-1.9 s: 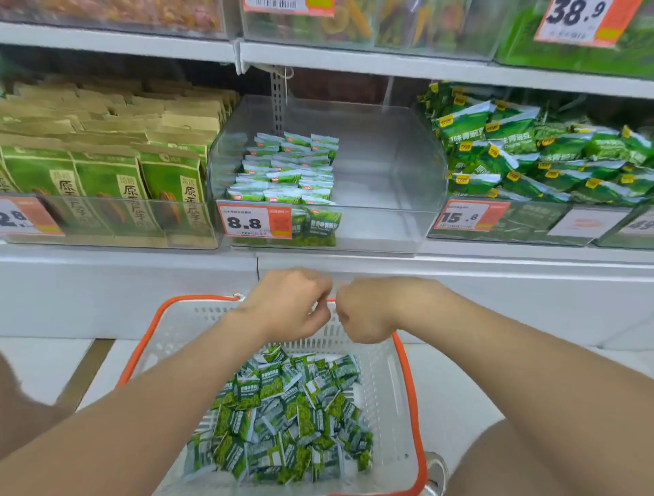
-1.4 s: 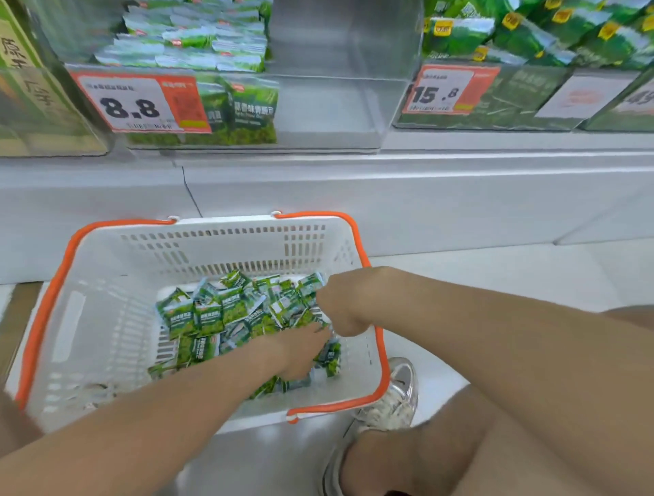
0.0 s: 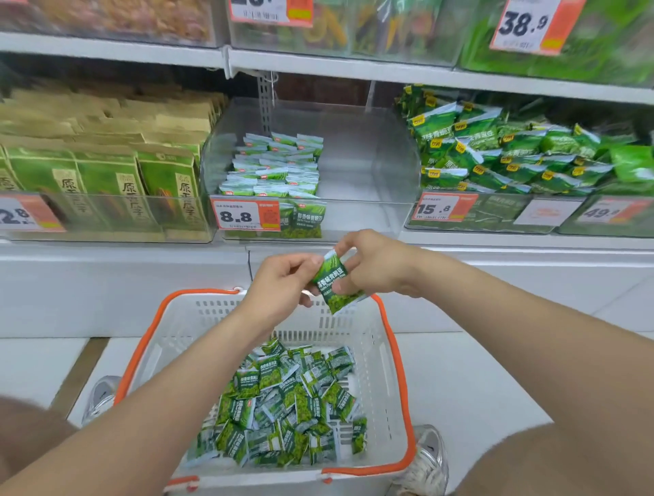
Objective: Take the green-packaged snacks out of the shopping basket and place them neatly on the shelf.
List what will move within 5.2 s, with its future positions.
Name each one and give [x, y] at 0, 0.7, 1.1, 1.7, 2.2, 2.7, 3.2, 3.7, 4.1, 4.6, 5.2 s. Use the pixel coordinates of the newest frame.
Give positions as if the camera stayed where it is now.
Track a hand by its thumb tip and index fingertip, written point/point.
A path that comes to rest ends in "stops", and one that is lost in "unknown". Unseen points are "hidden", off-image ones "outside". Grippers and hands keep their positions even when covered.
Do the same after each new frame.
green pea snack packet: [336, 281] [347, 154] [342, 155] [329, 155] [322, 148] stops
left hand: [317, 259]/[330, 271] [307, 173]/[303, 168] [314, 162]/[299, 158] [314, 161]/[307, 147] [309, 163]/[299, 153] [309, 164]/[300, 155] [293, 148]/[295, 155] [287, 313]/[285, 312] [290, 358]/[287, 366] [301, 356]/[295, 364] [288, 318]/[295, 284]
right hand: [333, 291]/[334, 261] [339, 153]/[360, 141] [353, 150]/[363, 142] [333, 153]/[347, 147] [319, 152]/[316, 153] [338, 158]/[340, 158] [326, 136]/[331, 146] [333, 303]/[340, 305] [328, 415]/[329, 414] [345, 449]/[334, 441] [303, 286]/[298, 295]

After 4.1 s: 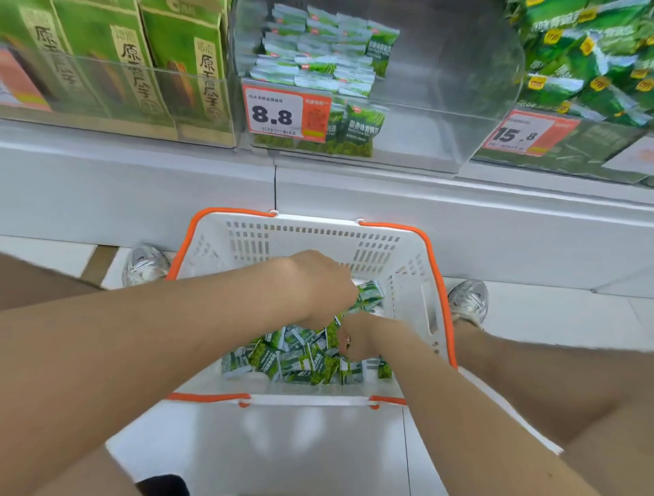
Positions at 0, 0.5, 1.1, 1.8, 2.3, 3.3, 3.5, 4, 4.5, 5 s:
green pea snack packet: hidden hidden [343, 229] [396, 30] [396, 52] [381, 56] stops
left hand: [323, 293]/[319, 301] [334, 293]/[327, 300] [325, 251]/[337, 213] [375, 58]/[361, 53] [369, 54]/[345, 62] [369, 37]/[357, 52] [368, 40]/[373, 23] [329, 271]/[322, 277] [313, 314]/[310, 323] [304, 317]/[303, 325]
right hand: [347, 349]/[347, 348] [358, 379]/[347, 370] [342, 216]/[336, 226] [396, 39]/[407, 72] [411, 54]/[424, 39] [405, 51]/[394, 63] outside [355, 258]/[347, 264] [351, 337]/[340, 319] [332, 347]/[336, 334]

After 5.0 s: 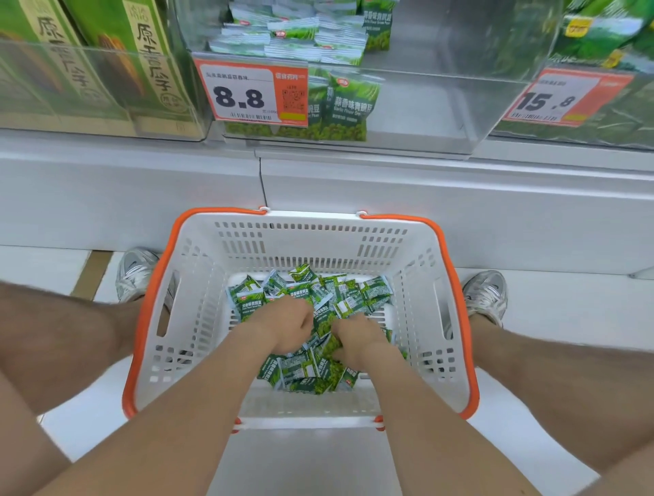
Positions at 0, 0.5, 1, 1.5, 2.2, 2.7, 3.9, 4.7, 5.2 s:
green pea snack packet: hidden [321, 253] [353, 168] outside [377, 30] [377, 12] stops
green pea snack packet: hidden hidden hidden hidden hidden hidden hidden [344, 230] [383, 122]
left hand: [303, 322]/[302, 331] [324, 279]/[310, 264] [364, 205]/[344, 184] [362, 27]/[346, 33] [361, 43]/[354, 48] [366, 22]/[351, 23] [329, 292]/[326, 301] [330, 225]/[335, 217] [339, 60]/[340, 128]
right hand: [337, 350]/[341, 336] [326, 259]/[329, 244] [364, 170]/[363, 153] outside [384, 24]/[406, 7] outside [368, 337]/[366, 328] [353, 225]/[351, 222] [384, 98]/[380, 128]

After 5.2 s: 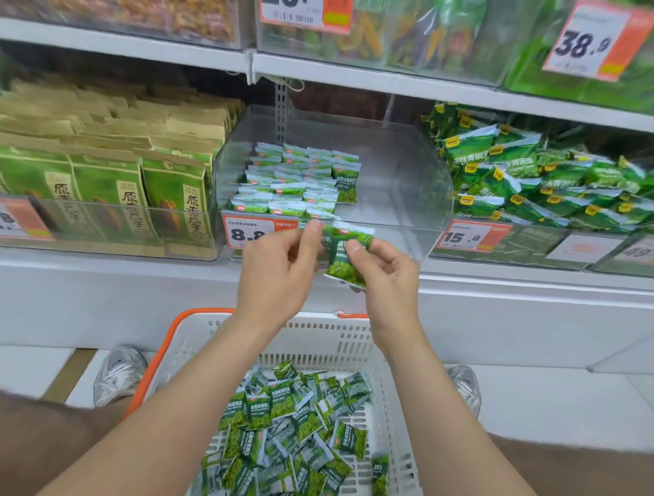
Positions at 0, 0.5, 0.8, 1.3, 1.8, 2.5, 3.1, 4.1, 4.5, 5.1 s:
green pea snack packet: [348, 255] [351, 180] [351, 192] [344, 189] stops
green pea snack packet: [379, 475] [379, 475] [379, 475] [379, 475] [379, 475] [379, 475] hidden [338, 314] [375, 167] [348, 196]
left hand: [318, 223]/[319, 260] [331, 198]/[323, 199] [332, 203]/[328, 198] [333, 203]/[328, 199] [334, 196]/[321, 192] [319, 411]/[308, 419] [316, 415]/[306, 426] [335, 336]/[334, 335] [325, 221]/[322, 216] [314, 204]/[303, 203]
right hand: [348, 242]/[347, 258] [348, 171]/[372, 172] [354, 183]/[372, 164] [348, 189]/[356, 188] [366, 185]/[355, 183] [385, 459]/[374, 449] [366, 450]/[365, 454] [331, 320]/[333, 310] [359, 177]/[388, 158] [349, 195]/[362, 178]

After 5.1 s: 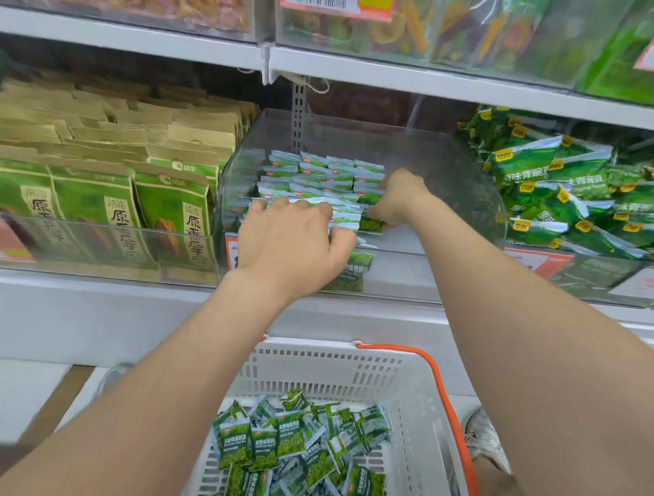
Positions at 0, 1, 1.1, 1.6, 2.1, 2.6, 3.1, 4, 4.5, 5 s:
green pea snack packet: [372, 423] [372, 423] [372, 423] [365, 429] [359, 434] [329, 413] [343, 371] [385, 207] [371, 215] [376, 226]
left hand: [336, 227]/[322, 222] [336, 290]/[329, 300] [340, 347]/[331, 352] [297, 430]/[293, 443] [294, 429]/[288, 442] [312, 421]/[321, 405] [334, 400]/[330, 375] [350, 220]/[330, 218] [339, 223]/[329, 230] [354, 222]/[332, 217]
right hand: [372, 212]/[387, 192] [381, 276]/[376, 275] [362, 330]/[362, 326] [381, 436]/[370, 417] [379, 464]/[362, 425] [343, 412]/[338, 416] [342, 375]/[338, 368] [386, 204]/[414, 188] [364, 222]/[394, 192] [407, 214]/[410, 227]

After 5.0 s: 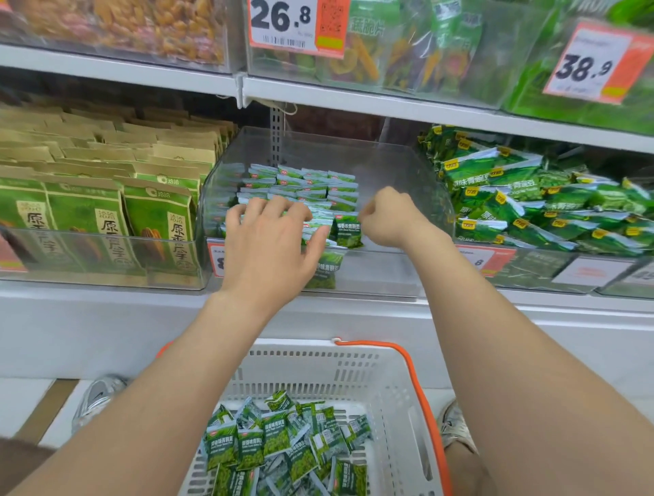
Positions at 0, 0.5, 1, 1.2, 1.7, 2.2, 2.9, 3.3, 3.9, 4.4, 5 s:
green pea snack packet: [348, 477] [348, 477] [348, 477] [341, 477] [334, 454] [312, 367] [380, 200] [355, 226] [347, 227] stops
left hand: [323, 226]/[305, 222] [329, 363]/[319, 370] [297, 432]/[285, 445] [299, 428]/[288, 443] [302, 424]/[293, 435] [297, 361]/[310, 353] [303, 244]/[314, 237] [325, 267]/[326, 267] [333, 266]/[327, 261] [319, 264]/[327, 257] [318, 395]/[319, 403]
right hand: [375, 218]/[377, 230] [340, 328]/[341, 326] outside/[367, 491] outside [331, 470]/[331, 460] [306, 370]/[320, 344] [376, 206]/[392, 190] [344, 228]/[369, 223] [336, 231]/[360, 213] [388, 202]/[380, 214] [356, 389]/[355, 399]

